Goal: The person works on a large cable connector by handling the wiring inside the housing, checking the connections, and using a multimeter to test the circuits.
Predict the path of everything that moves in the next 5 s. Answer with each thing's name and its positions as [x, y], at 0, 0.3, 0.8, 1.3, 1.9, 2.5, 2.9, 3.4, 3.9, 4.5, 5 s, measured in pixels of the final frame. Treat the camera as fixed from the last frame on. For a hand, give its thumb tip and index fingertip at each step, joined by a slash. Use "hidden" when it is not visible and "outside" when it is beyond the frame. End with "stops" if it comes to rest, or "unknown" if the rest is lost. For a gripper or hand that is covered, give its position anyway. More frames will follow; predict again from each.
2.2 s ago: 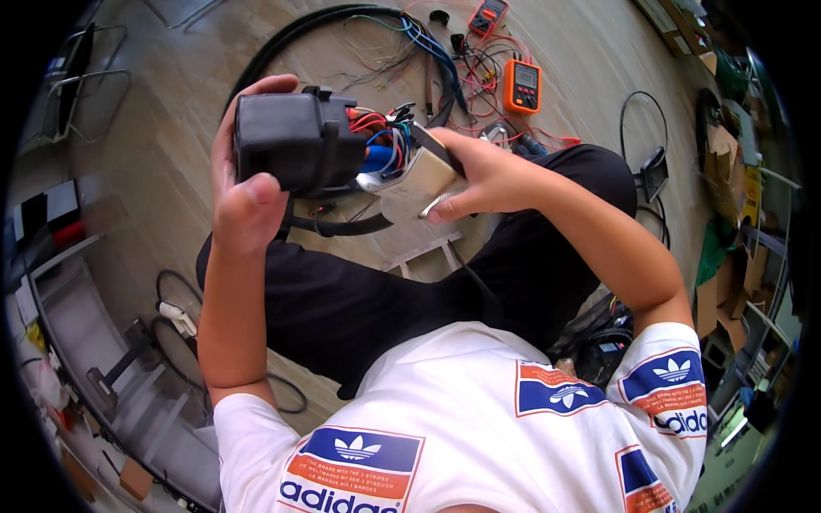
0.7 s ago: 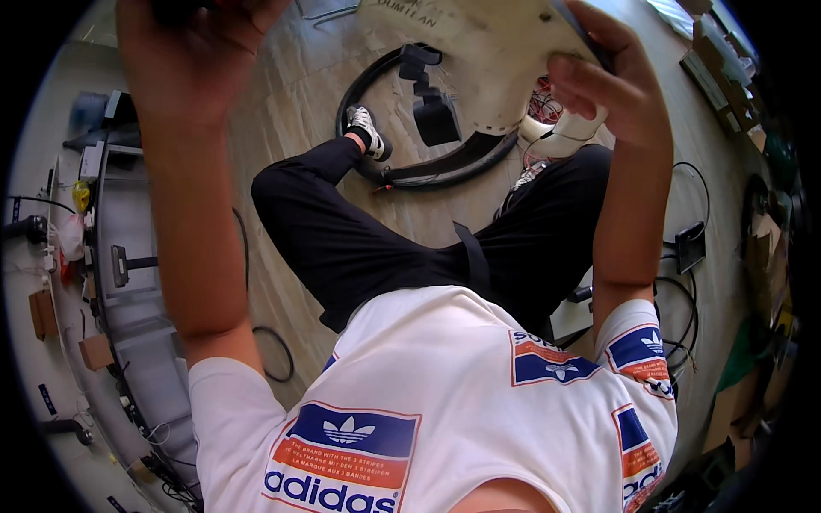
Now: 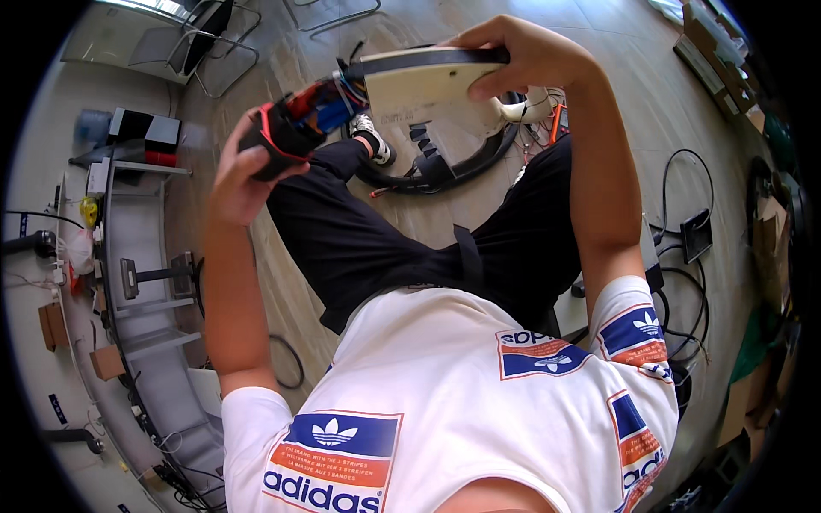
white charging gun connector with black plug head: [404, 87] [407, 103] [397, 123] [380, 118] [410, 92] [400, 106] [428, 90] [447, 61] [457, 60] [441, 65] [446, 60]
left hand: [255, 150]/[275, 103] [295, 189]/[284, 136] [327, 217]/[308, 153] [309, 174]/[308, 143] [349, 137]/[373, 124] [337, 149]/[389, 133] [363, 130]/[418, 120] [375, 77]/[429, 72] [386, 55]/[441, 65] [397, 101]/[442, 94] [401, 90]/[448, 89]
right hand: [479, 96]/[445, 50] [477, 109]/[438, 67] [468, 119]/[427, 88] [471, 102]/[418, 76] [472, 49]/[463, 31] [461, 47]/[460, 35] [473, 27]/[480, 24] [462, 4]/[480, 8] [467, 4]/[484, 6] [464, 9]/[476, 15] [487, 23]/[487, 7]

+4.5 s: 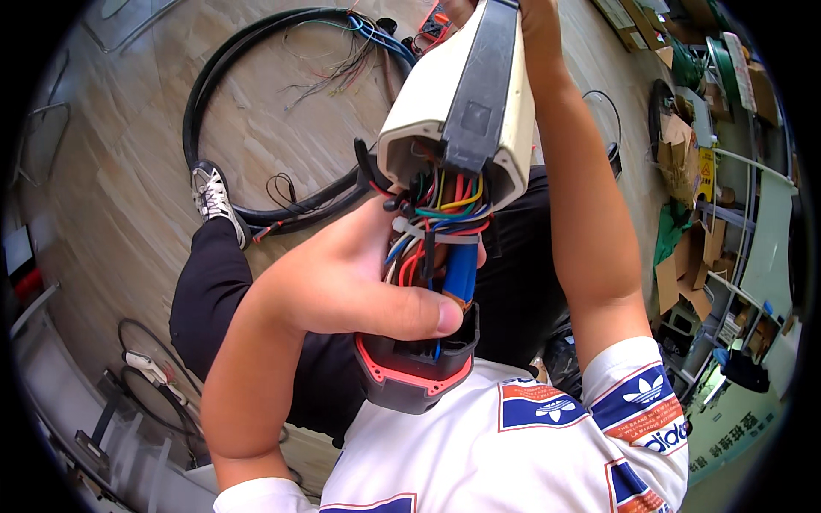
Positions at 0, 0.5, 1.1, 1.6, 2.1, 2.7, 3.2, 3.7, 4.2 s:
white charging gun connector with black plug head: [455, 147] [457, 130] [446, 157] [475, 137] [467, 136] [452, 154] [444, 157] [443, 161] [441, 164]
left hand: [453, 319]/[469, 219] [460, 300]/[476, 206] [448, 325]/[471, 213] [455, 297]/[483, 213] [440, 293]/[473, 209] [442, 310]/[474, 198] [446, 303]/[475, 205] [446, 303]/[477, 205] [450, 307]/[480, 217]
right hand: outside/[478, 9] [492, 27]/outside [465, 271]/[480, 219] [660, 449]/outside [653, 441]/outside [465, 222]/[437, 198] [444, 249]/[466, 203] [473, 237]/[489, 215] [475, 233]/[447, 212]

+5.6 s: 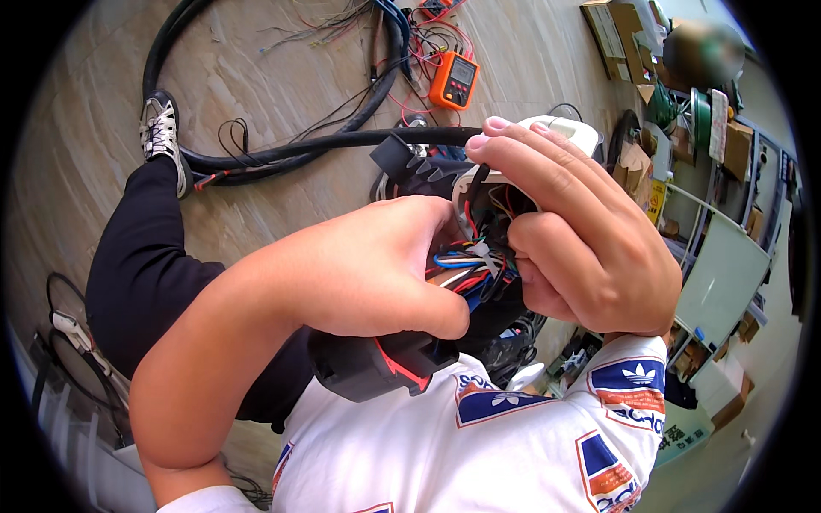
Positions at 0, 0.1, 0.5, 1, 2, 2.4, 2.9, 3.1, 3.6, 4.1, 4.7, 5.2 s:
white charging gun connector with black plug head: [500, 205] [494, 206] [490, 221] [504, 209] [639, 207] [665, 228] [683, 253] [685, 253] [665, 260] [645, 272] [649, 258] [692, 256]
left hand: [449, 328]/[465, 260] [447, 331]/[463, 262] [435, 341]/[443, 273] [430, 343]/[455, 265] [572, 452]/[649, 336] [638, 401]/[701, 354] [658, 360]/[704, 344] [668, 350]/[708, 335] [650, 355]/[686, 350] [636, 360]/[666, 364] [645, 356]/[683, 358] [676, 347]/[716, 335]
right hand: [530, 234]/[540, 231] [526, 239]/[536, 238] [513, 272]/[529, 263] [528, 234]/[579, 131] [609, 93]/[593, 91] [623, 95]/[598, 85] [674, 124]/[635, 104] [683, 130]/[640, 108] unknown

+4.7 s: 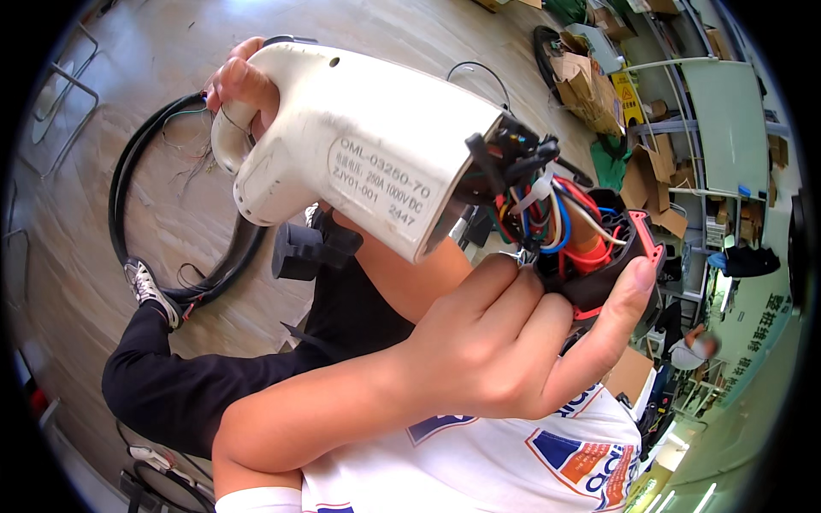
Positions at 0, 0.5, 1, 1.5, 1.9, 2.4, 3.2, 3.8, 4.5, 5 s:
white charging gun connector with black plug head: [398, 160] [367, 105] [353, 87] [365, 176] [328, 186] [323, 197] [405, 197] [410, 176] [389, 197] [394, 206]
left hand: [554, 292]/[632, 258] [584, 251]/[654, 164] [579, 237]/[661, 117] [513, 380]/[568, 323] [369, 485]/[323, 364] [300, 351]/[290, 352] [404, 344]/[394, 354] [358, 326]/[427, 267] [355, 370]/[366, 414] [349, 359]/[344, 383]

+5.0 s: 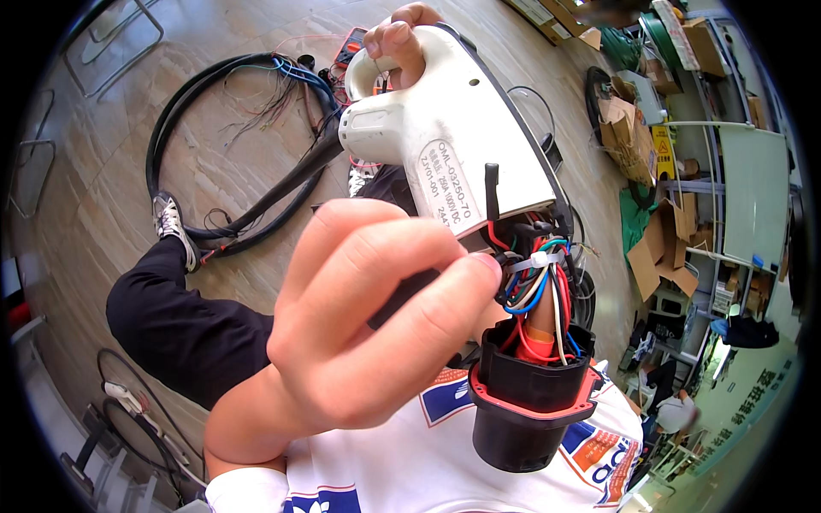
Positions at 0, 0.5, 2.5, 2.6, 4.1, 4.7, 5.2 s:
white charging gun connector with black plug head: [481, 173] [482, 175] [395, 136] [370, 102] [245, 75] [295, 60] [323, 66]
thick black coiled cable: [158, 144] [158, 144] [158, 144] [158, 144] [213, 245] [218, 243] [193, 259]
left hand: [451, 268]/[478, 259] [460, 275]/[465, 247] [262, 208]/[246, 156] [246, 194]/[231, 149] [261, 238]/[250, 214] [315, 225]/[307, 209] [302, 261]/[301, 256]
right hand: [394, 46]/[404, 61] [386, 40]/[397, 53] [361, 31]/[378, 39] [371, 33]/[381, 34] [290, 68]/[302, 54] [329, 61]/[338, 58] [359, 77]/[363, 77]

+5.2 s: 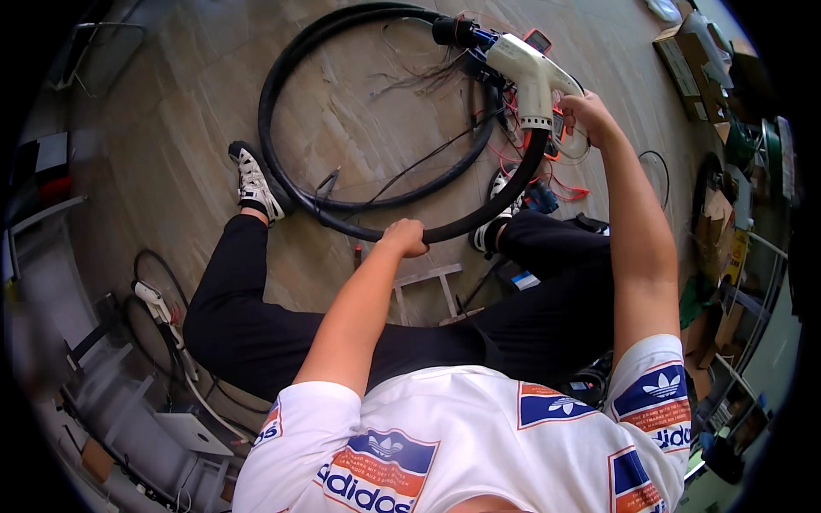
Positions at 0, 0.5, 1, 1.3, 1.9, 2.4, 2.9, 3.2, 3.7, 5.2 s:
white charging gun connector with black plug head: [523, 67] [511, 102] [499, 118] [504, 122] [522, 143] [512, 127] [521, 129] stops
thick black coiled cable: [308, 205] [309, 208] [296, 204] [285, 195] [278, 179] [321, 158] stops
left hand: [424, 246]/[422, 239] [408, 256]/[409, 245] [392, 259]/[395, 250] [388, 254]/[391, 242] [390, 247]/[392, 236] [370, 230]/[368, 204] [349, 471]/[334, 419] [350, 466]/[346, 415] [409, 222]/[419, 172] [487, 6]/[478, 12]
right hand: [561, 102]/[562, 102] [550, 138]/[552, 138] [530, 155]/[531, 153] [527, 159]/[527, 157] [533, 182]/[536, 181] [508, 141]/[533, 143] [547, 87]/[534, 83] [576, 88]/[563, 71] [560, 79]/[545, 64] [504, 87]/[503, 73]

